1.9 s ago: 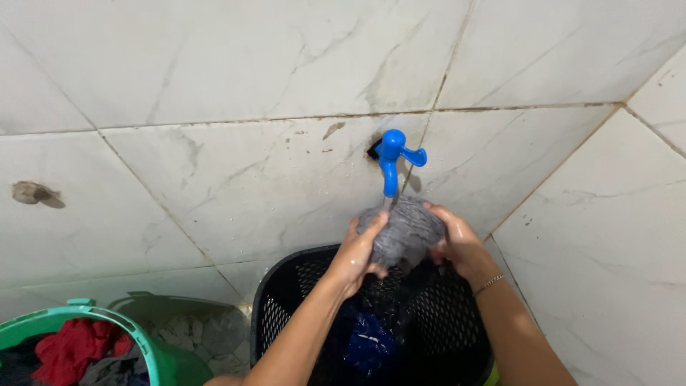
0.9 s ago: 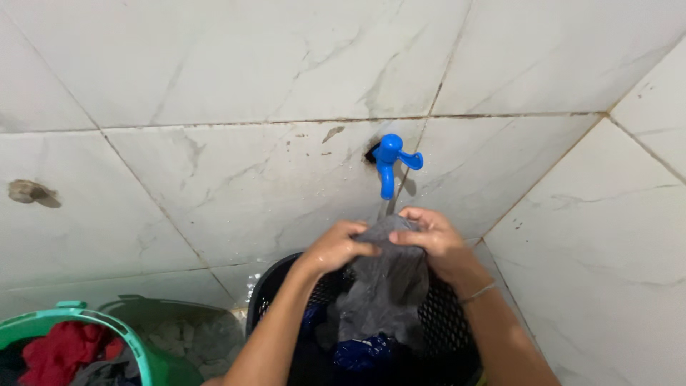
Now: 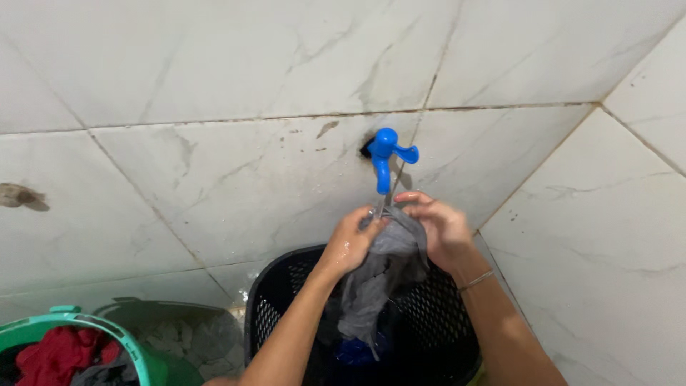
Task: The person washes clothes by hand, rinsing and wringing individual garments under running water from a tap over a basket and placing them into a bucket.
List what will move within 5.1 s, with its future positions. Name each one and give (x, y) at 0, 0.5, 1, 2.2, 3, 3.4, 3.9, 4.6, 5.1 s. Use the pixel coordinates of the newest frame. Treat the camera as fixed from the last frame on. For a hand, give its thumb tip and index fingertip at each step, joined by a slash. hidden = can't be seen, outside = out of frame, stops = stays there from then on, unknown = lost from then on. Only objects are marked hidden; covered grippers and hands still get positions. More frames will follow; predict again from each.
gray garment: (382, 268) (370, 258) (396, 256) (391, 228) (395, 273) (393, 239) (369, 241) (362, 250) (358, 251)
left hand: (386, 221)/(383, 216) (367, 211)/(360, 217) (358, 222)/(337, 232) (399, 254)/(376, 230) (379, 255)/(370, 230) (398, 241)/(392, 212) (326, 240)/(340, 231) (352, 247)/(357, 231) (333, 228)/(355, 228)
right hand: (426, 210)/(402, 202) (398, 243)/(395, 244) (465, 205)/(464, 192) (397, 200)/(404, 195) (442, 282)/(453, 266) (351, 280)/(367, 254) (406, 228)/(396, 215) (413, 246)/(375, 251) (380, 228)/(389, 233)

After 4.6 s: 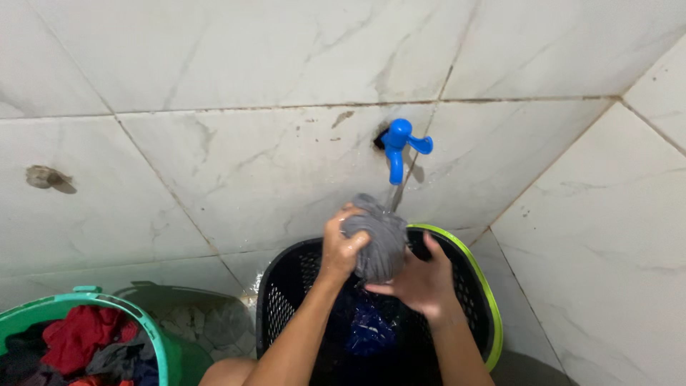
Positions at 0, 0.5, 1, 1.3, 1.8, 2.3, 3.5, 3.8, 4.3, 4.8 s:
gray garment: (379, 238) (374, 240) (373, 244) (373, 246) (373, 250) (262, 251) outside outside stops
blue shirt with white print: (370, 330) (370, 330) (370, 330) (370, 330) (370, 330) (370, 330) (370, 330) (370, 330) (370, 330) (329, 331)
left hand: (366, 236)/(371, 220) (346, 217)/(368, 218) (362, 217)/(386, 228) (365, 218)/(383, 230) (358, 218)/(375, 225) (212, 262)/(217, 236) outside (113, 326)/(86, 313) (281, 275)/(277, 264) (339, 283)/(325, 275)
right hand: (427, 237)/(388, 241) (394, 217)/(403, 223) (379, 240)/(395, 242) (379, 245)/(397, 247) (381, 227)/(399, 235) (280, 213)/(290, 206) outside (79, 317)/(90, 303) (310, 237)/(317, 248) (366, 349)/(366, 349)

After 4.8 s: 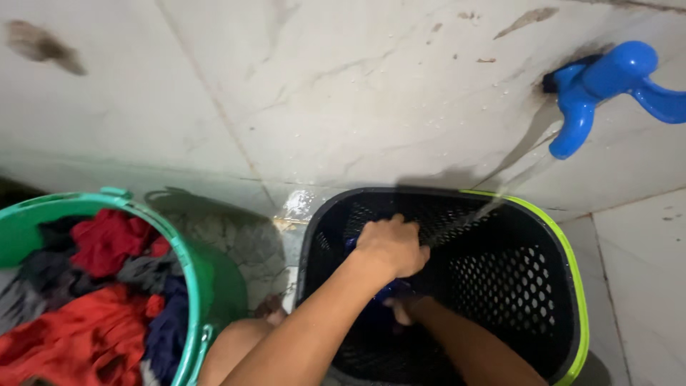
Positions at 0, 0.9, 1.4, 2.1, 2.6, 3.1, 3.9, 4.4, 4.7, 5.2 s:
blue shirt with white print: (384, 295) (504, 269) (606, 267) (578, 277) (511, 255) (557, 315) (553, 292) (556, 292) (534, 284) (560, 299)
left hand: (424, 257)/(404, 242) (455, 276)/(450, 230) (488, 232)/(499, 228) (559, 200)/(559, 190) (490, 144)/(486, 128) (528, 248)/(519, 189) (506, 162)/(496, 168) (491, 148)/(494, 162) (509, 139)/(510, 153) (512, 212)/(481, 203)
right hand: (393, 317)/(391, 316) (511, 232)/(502, 227) (671, 219)/(676, 190) (630, 208)/(630, 193) (485, 246)/(474, 240) (539, 213)/(524, 213) (615, 202)/(586, 211) (622, 244)/(610, 208) (607, 223)/(601, 229) outside/(664, 188)

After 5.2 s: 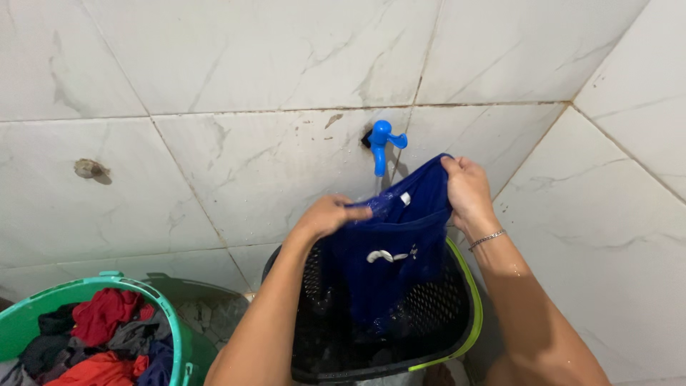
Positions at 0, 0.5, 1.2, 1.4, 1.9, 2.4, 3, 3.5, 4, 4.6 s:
blue shirt with white print: (388, 249) (398, 245) (383, 246) (370, 248) (347, 250) (329, 249) (335, 248) (355, 245) (366, 242) (380, 238)
left hand: (367, 211)/(354, 213) (365, 215)/(361, 222) (331, 181)/(334, 190) (315, 181)/(317, 192) (285, 185)/(289, 194) (257, 185)/(260, 192) (283, 187)/(277, 189) (306, 177)/(309, 189) (323, 180)/(325, 188) (336, 179)/(344, 182)
right hand: (443, 156)/(438, 167) (459, 150)/(456, 166) (448, 164)/(434, 178) (427, 166)/(416, 181) (390, 171)/(382, 182) (367, 195)/(369, 195) (393, 168)/(400, 166) (416, 169)/(411, 173) (430, 171)/(423, 172) (452, 172)/(446, 170)

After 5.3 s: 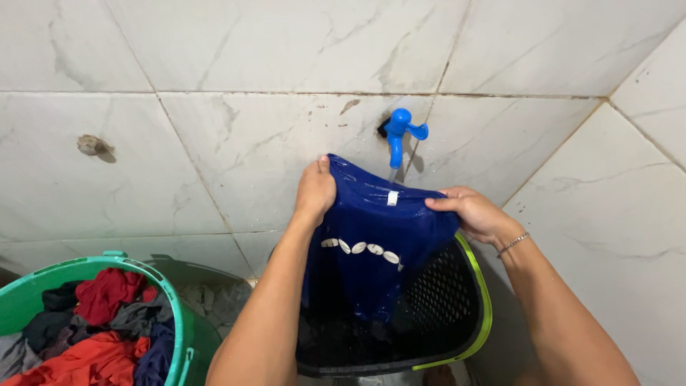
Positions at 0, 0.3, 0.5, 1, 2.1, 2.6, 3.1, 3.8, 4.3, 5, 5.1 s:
blue shirt with white print: (373, 236) (377, 237) (388, 243) (386, 239) (403, 192) (444, 202) (398, 250) (405, 218) (412, 214) (365, 224) (363, 223)
left hand: (323, 155)/(329, 171) (337, 158)/(343, 175) (394, 210)/(360, 183) (365, 177)/(365, 170) (396, 245)/(346, 214) (377, 242)/(367, 230) (381, 214)/(375, 197) (382, 205)/(387, 190) (366, 229)/(383, 226) (331, 199)/(344, 199) (325, 196)/(339, 195)
right hand: (427, 205)/(416, 207) (427, 188)/(418, 187) (422, 180)/(415, 184) (434, 172)/(446, 179) (448, 169)/(458, 151) (546, 165)/(548, 152) (446, 294)/(450, 251) (394, 241)/(402, 230) (442, 196)/(428, 188) (389, 239)/(387, 229) (395, 239)/(383, 225)

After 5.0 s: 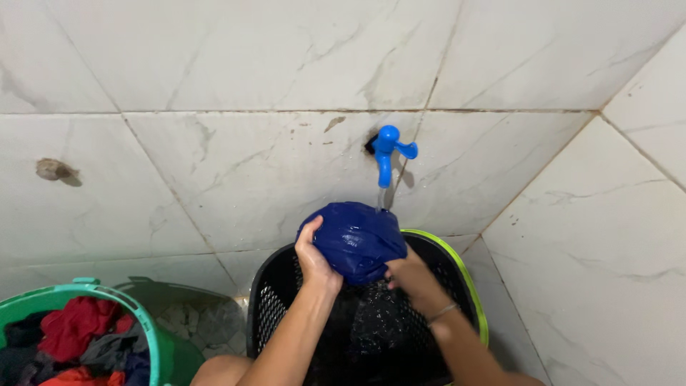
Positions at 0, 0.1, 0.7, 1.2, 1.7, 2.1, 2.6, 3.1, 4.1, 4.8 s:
blue shirt with white print: (356, 240) (354, 240) (375, 249) (366, 271) (368, 247) (378, 257) (370, 242) (366, 263) (366, 256) (383, 249)
left hand: (318, 216)/(333, 214) (312, 213)/(328, 211) (342, 223)/(362, 225) (378, 239)/(386, 245) (350, 212)/(366, 219) (357, 242)/(359, 223) (343, 217)/(352, 205) (364, 227)/(371, 218) (363, 242)/(361, 244) (361, 222)/(358, 229)
right hand: (382, 255)/(380, 242) (388, 258)/(376, 240) (401, 212)/(397, 213) (364, 257)/(380, 253) (383, 225)/(389, 224) (408, 220)/(406, 206) (397, 218)/(403, 210) (390, 216)/(385, 214) (396, 202)/(395, 198) (439, 206)/(427, 203)

